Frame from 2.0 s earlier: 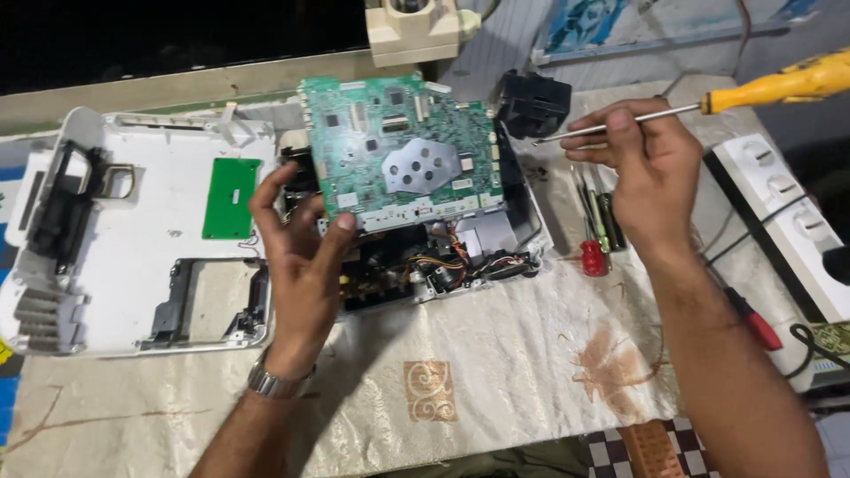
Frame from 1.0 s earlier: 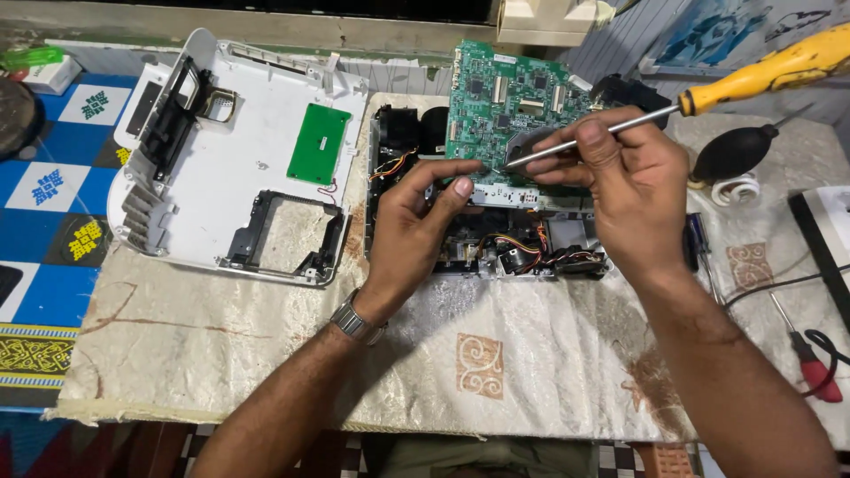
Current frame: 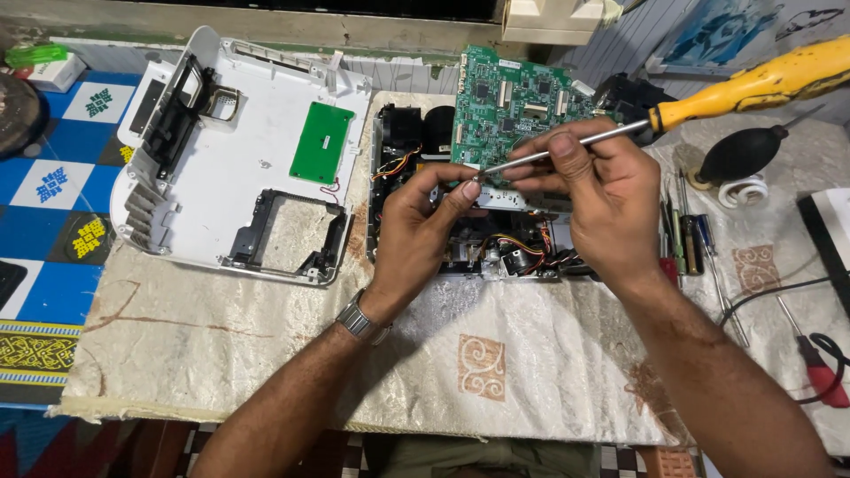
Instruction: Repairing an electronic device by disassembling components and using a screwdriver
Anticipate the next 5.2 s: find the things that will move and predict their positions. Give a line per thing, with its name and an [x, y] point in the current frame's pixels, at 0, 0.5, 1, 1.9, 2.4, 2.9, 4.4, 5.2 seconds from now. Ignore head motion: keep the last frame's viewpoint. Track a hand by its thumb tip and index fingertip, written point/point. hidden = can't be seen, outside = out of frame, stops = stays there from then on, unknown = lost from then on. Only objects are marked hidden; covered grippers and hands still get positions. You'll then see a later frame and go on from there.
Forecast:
green circuit board with metal bracket: [521, 113] [524, 114] [532, 114] [531, 122] [526, 126] [502, 121] [511, 111] [481, 179]
yellow-handled screwdriver: [671, 116] [668, 128] [676, 130] [652, 142] [633, 160] [561, 123] [475, 87] [516, 104]
left hand: [476, 190]/[479, 180] [477, 190]/[480, 181] [483, 193]/[486, 161] [460, 187]/[452, 163] [457, 186]/[451, 165] [449, 181]/[442, 163] [438, 175]/[437, 155] [440, 173]/[450, 168]
right hand: [554, 137]/[538, 145] [548, 150]/[532, 155] [554, 153]/[535, 155] [531, 174]/[518, 170] [515, 184]/[500, 182] [469, 194]/[473, 174] [443, 168]/[459, 167] [436, 142]/[447, 121]

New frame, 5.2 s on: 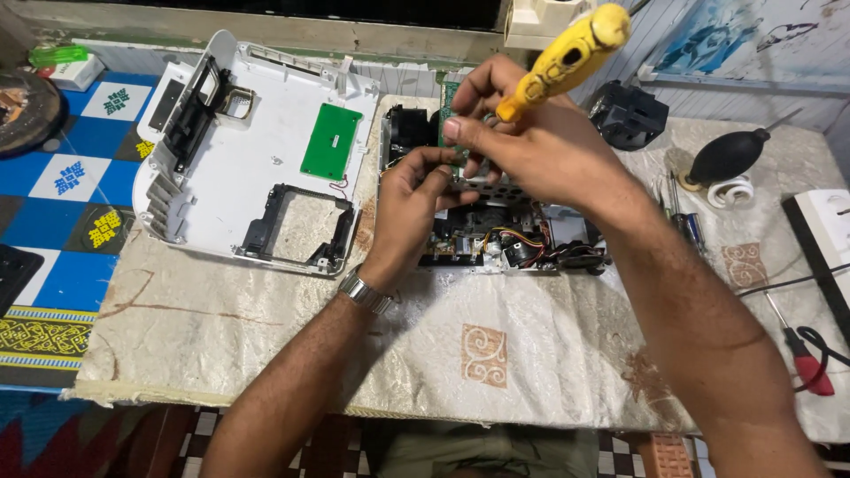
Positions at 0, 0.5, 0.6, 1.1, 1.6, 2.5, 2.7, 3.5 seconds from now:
green circuit board with metal bracket: [489, 170] [504, 145] stops
yellow-handled screwdriver: [525, 96] [522, 25] [523, 15] [545, 25] [529, 36] [495, 37] [483, 39] [471, 60]
right hand: [451, 129]/[461, 111] [490, 22]/[500, 44] [491, 17]/[504, 29] [512, 22]/[557, 1] [496, 35]/[538, 8] [467, 68]/[488, 42] [453, 68]/[463, 35] [461, 16]/[472, 41]

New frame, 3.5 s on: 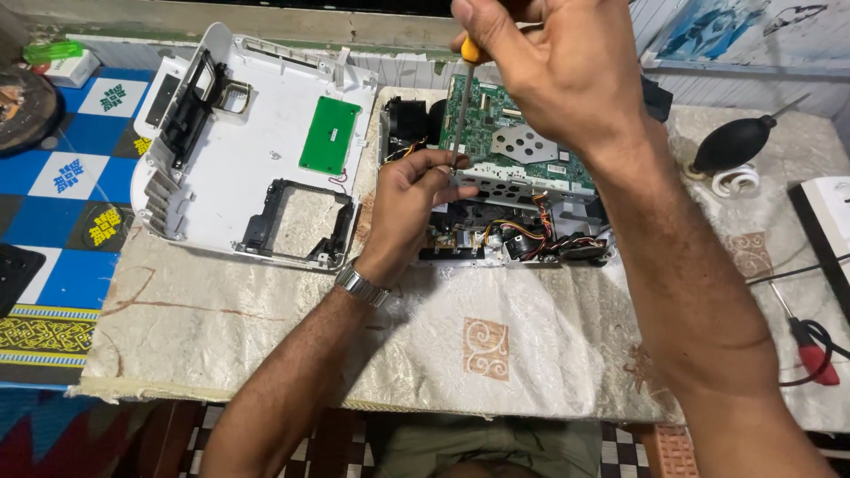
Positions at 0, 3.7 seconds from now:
yellow-handled screwdriver: [470, 53] [485, 71]
left hand: [449, 171]/[462, 164] [452, 170]/[446, 152]
right hand: [460, 7]/[471, 33] outside/[494, 26]

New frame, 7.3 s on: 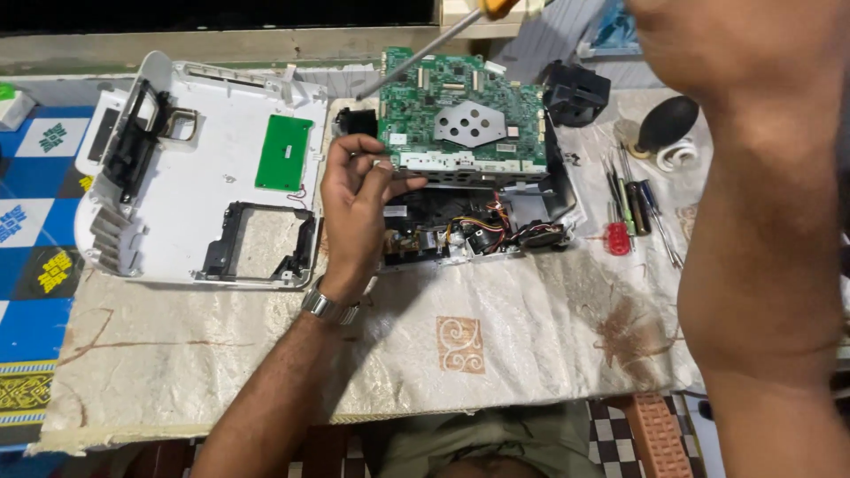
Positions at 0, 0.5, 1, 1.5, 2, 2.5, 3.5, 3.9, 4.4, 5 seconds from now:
green circuit board with metal bracket: [462, 119] [462, 123] [455, 111] [472, 100] [470, 107] [481, 121] [482, 145] [468, 134] [439, 131] [440, 138]
yellow-handled screwdriver: hidden [674, 99] [680, 166] [608, 188] [602, 197] stops
left hand: [386, 163]/[375, 147] [390, 154]/[376, 147] [372, 146]/[361, 142] [384, 151]/[370, 147] [397, 157]/[388, 155] [401, 159]/[400, 147] [443, 205]/[432, 187] [426, 190]/[411, 184] [412, 184]/[402, 178] [415, 173]/[386, 197]

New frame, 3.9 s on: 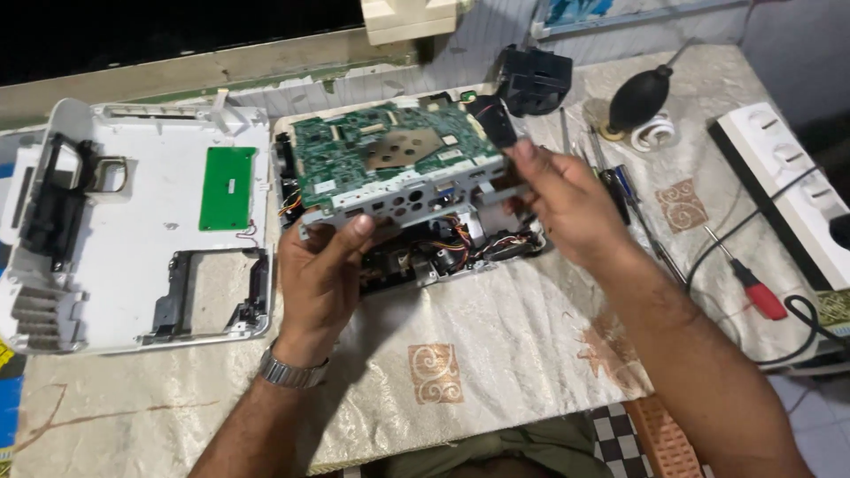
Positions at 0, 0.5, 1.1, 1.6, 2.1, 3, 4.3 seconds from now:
green circuit board with metal bracket: [398, 162] [370, 159] [365, 173] [347, 171] [324, 179] [313, 186] [314, 185]
left hand: [364, 227]/[348, 221] [350, 221]/[336, 216] [343, 216]/[315, 245] [322, 219]/[319, 236] [298, 217]/[324, 209] [323, 226]/[318, 211] [323, 231]/[358, 238]
right hand: [520, 143]/[501, 174] [559, 161]/[560, 151] [545, 153]/[549, 148] [501, 152]/[502, 136] [383, 190]/[384, 182] [377, 185]/[382, 174] [373, 197]/[384, 179]

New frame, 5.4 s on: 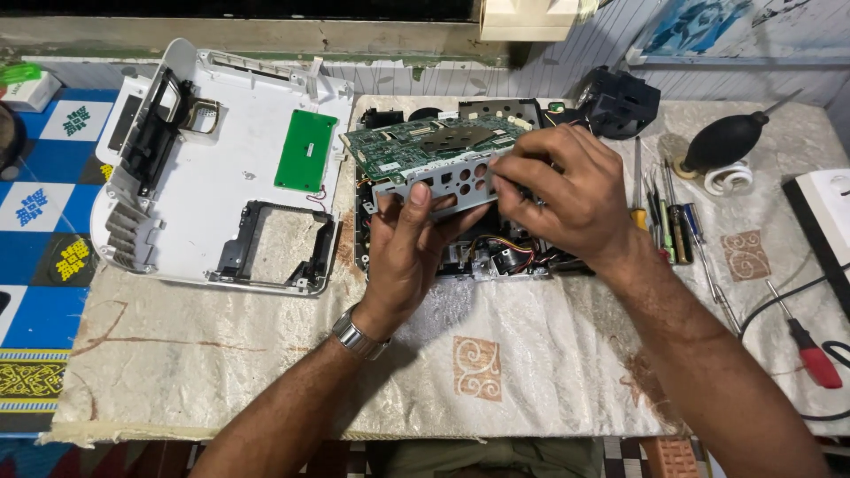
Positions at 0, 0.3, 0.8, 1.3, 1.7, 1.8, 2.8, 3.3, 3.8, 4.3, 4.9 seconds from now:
green circuit board with metal bracket: [436, 157] [435, 156] [447, 153] [443, 157] [440, 156] [440, 157] [434, 155] [441, 153] [437, 151] [438, 146] [454, 149]
left hand: [425, 183]/[422, 201] [421, 183]/[419, 199] [415, 191]/[413, 214] [416, 192]/[412, 217] [425, 186]/[414, 212] [427, 184]/[415, 211] [422, 194]/[413, 212] [428, 186]/[419, 212] [424, 199]/[418, 218] [409, 187]/[401, 210] [418, 184]/[412, 207]
right hand: [496, 175]/[499, 166] [493, 175]/[499, 161] [502, 169]/[509, 165] [501, 173]/[506, 168] [496, 181]/[503, 168] [498, 174]/[500, 173] [500, 175]/[505, 172] [498, 172]/[503, 168] [501, 172]/[506, 167] [672, 104]/[662, 107] [619, 167]/[622, 163]

